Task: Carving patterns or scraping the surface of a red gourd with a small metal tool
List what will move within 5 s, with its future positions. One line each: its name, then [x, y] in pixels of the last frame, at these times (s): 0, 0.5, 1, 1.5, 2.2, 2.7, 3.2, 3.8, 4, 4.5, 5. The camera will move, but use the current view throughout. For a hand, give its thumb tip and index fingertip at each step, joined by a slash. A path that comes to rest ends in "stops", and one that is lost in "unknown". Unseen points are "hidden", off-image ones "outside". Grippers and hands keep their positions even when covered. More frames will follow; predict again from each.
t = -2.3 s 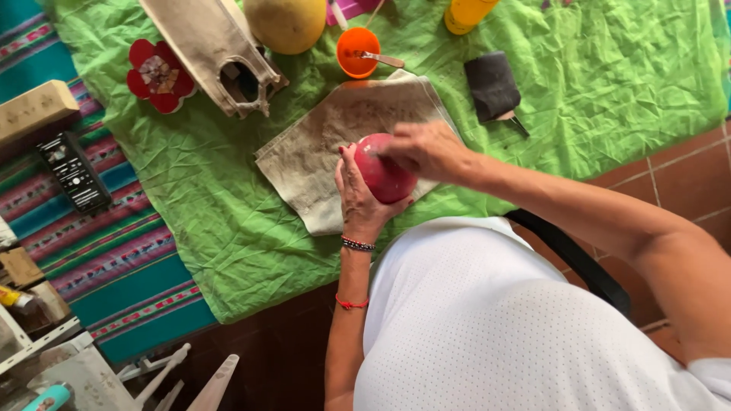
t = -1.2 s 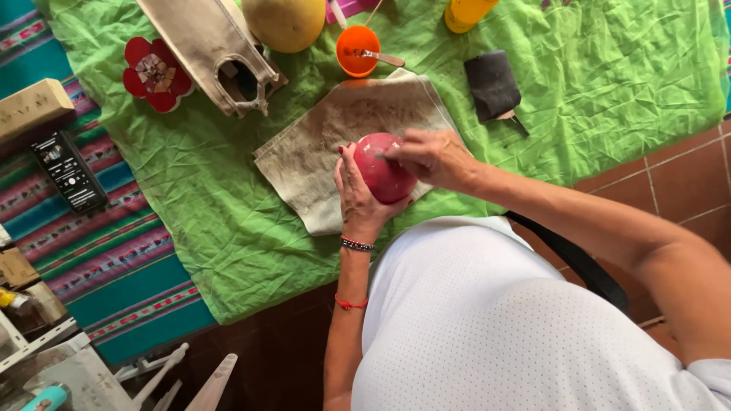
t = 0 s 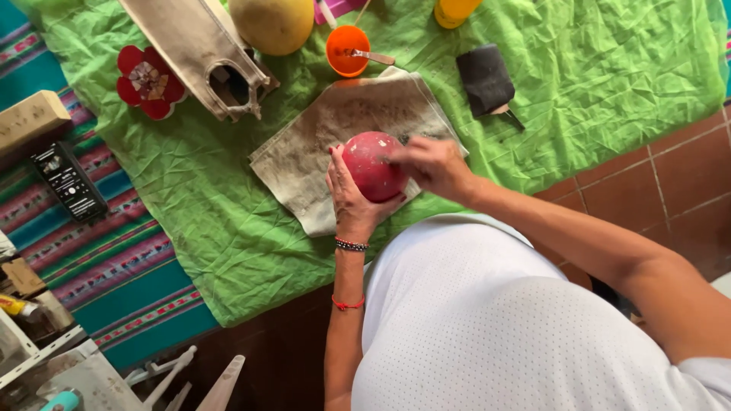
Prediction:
small metal scraping tool: [394, 160] [400, 156] [392, 149] [390, 150] [391, 146] [386, 157] [409, 136] [405, 124] [405, 124] [417, 129] [401, 121]
left hand: [403, 197]/[334, 147] [405, 195]/[334, 143] [404, 195]/[333, 144] [405, 194]/[333, 144] [403, 197]/[334, 147] [405, 194]/[332, 150] [409, 202]/[349, 161] [408, 200]/[351, 160] [408, 201]/[353, 160] [411, 202]/[356, 160] [410, 202]/[360, 161]
right hand: [405, 162]/[390, 161] [406, 158]/[392, 155] [401, 152]/[386, 148] [398, 154]/[389, 153] [400, 149]/[388, 148] [400, 163]/[383, 158] [384, 189]/[401, 142] [374, 166]/[401, 137] [375, 162]/[400, 137] [393, 141]/[413, 136] [379, 179]/[400, 141]

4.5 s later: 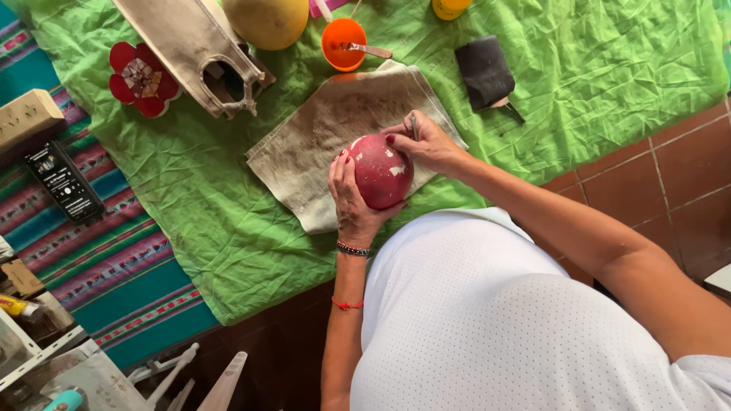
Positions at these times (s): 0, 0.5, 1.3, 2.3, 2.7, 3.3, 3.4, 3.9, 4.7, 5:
red gourd: [379, 171] [382, 171] [381, 171] [381, 174] [384, 175] [383, 167] [382, 165] [383, 162] [364, 157] [370, 161]
small metal scraping tool: [412, 124] [396, 116] [400, 116] [397, 110] [381, 116] [407, 116] [411, 115] [411, 118] [404, 111] [402, 117]
left hand: [408, 199]/[351, 158] [407, 199]/[356, 159] [408, 200]/[357, 158] [404, 207]/[360, 162] [408, 204]/[361, 159] [408, 197]/[354, 150] [408, 195]/[354, 149] [409, 180]/[367, 148] [405, 184]/[403, 177] [418, 178]/[345, 149]
right hand: [389, 137]/[409, 131] [375, 176]/[396, 137] [382, 164]/[397, 133] [380, 174]/[391, 137] [364, 181]/[389, 137] [379, 152]/[398, 130] [385, 140]/[407, 127] [387, 131]/[407, 128] [383, 136]/[401, 127] [379, 150]/[402, 130]

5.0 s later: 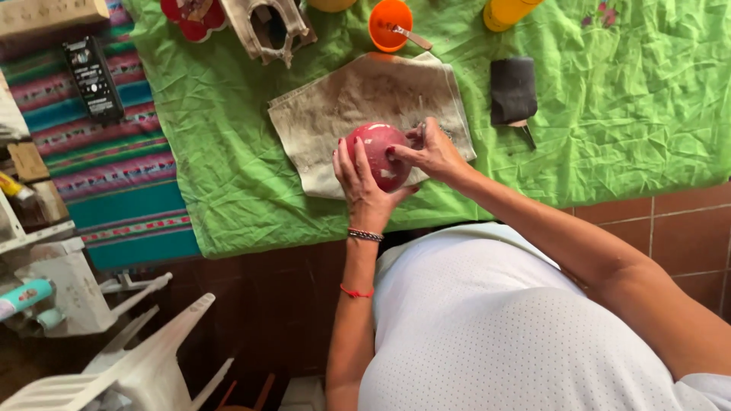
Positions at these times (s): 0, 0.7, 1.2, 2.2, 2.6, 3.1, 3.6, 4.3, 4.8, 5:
red gourd: [378, 158] [355, 156] [348, 156] [349, 159] [351, 160] [354, 158] stops
small metal scraping tool: [420, 124] [393, 137] [385, 136] [387, 133] [392, 133] [397, 132] stops
left hand: [419, 186]/[357, 139] [356, 157]/[319, 129] [360, 150]/[343, 117] [347, 169]/[338, 120] [347, 148]/[344, 125] [358, 172]/[349, 117] [338, 126]/[353, 121] [358, 149]/[354, 120] [344, 138]/[353, 118] [338, 133]/[352, 115]
right hand: [390, 150]/[418, 137] [355, 183]/[388, 141] [355, 183]/[383, 144] [355, 184]/[384, 141] [353, 185]/[384, 141] [365, 179]/[392, 139] [367, 179]/[394, 141] stops

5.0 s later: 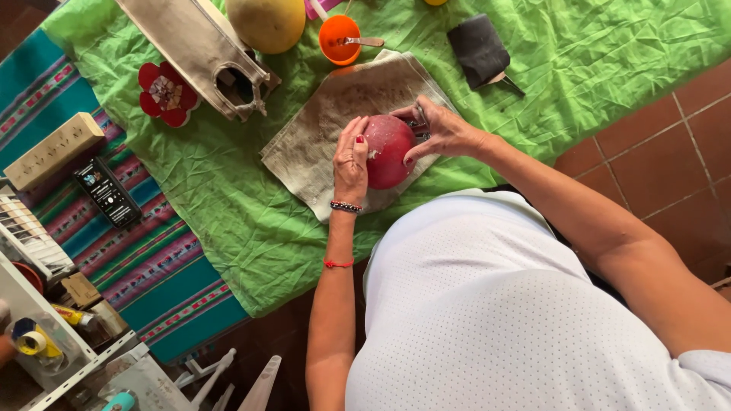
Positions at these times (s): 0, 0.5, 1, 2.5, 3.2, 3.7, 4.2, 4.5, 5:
red gourd: [385, 151] [383, 152] [382, 155] [387, 152] [394, 142] stops
small metal scraping tool: [418, 112] [415, 112] [415, 112] [419, 97] [414, 93] stops
left hand: [359, 136]/[366, 115] [395, 152]/[362, 118] [365, 140]/[365, 121] [400, 183]/[361, 127] [424, 157]/[372, 125] [428, 153]/[374, 121] stops
right hand: [403, 163]/[415, 119] [397, 169]/[412, 120] [395, 169]/[414, 124] [428, 109]/[424, 91] [417, 73]/[416, 73] [411, 75]/[411, 81] [401, 83]/[403, 87] [413, 75]/[410, 81] [411, 76]/[409, 83]

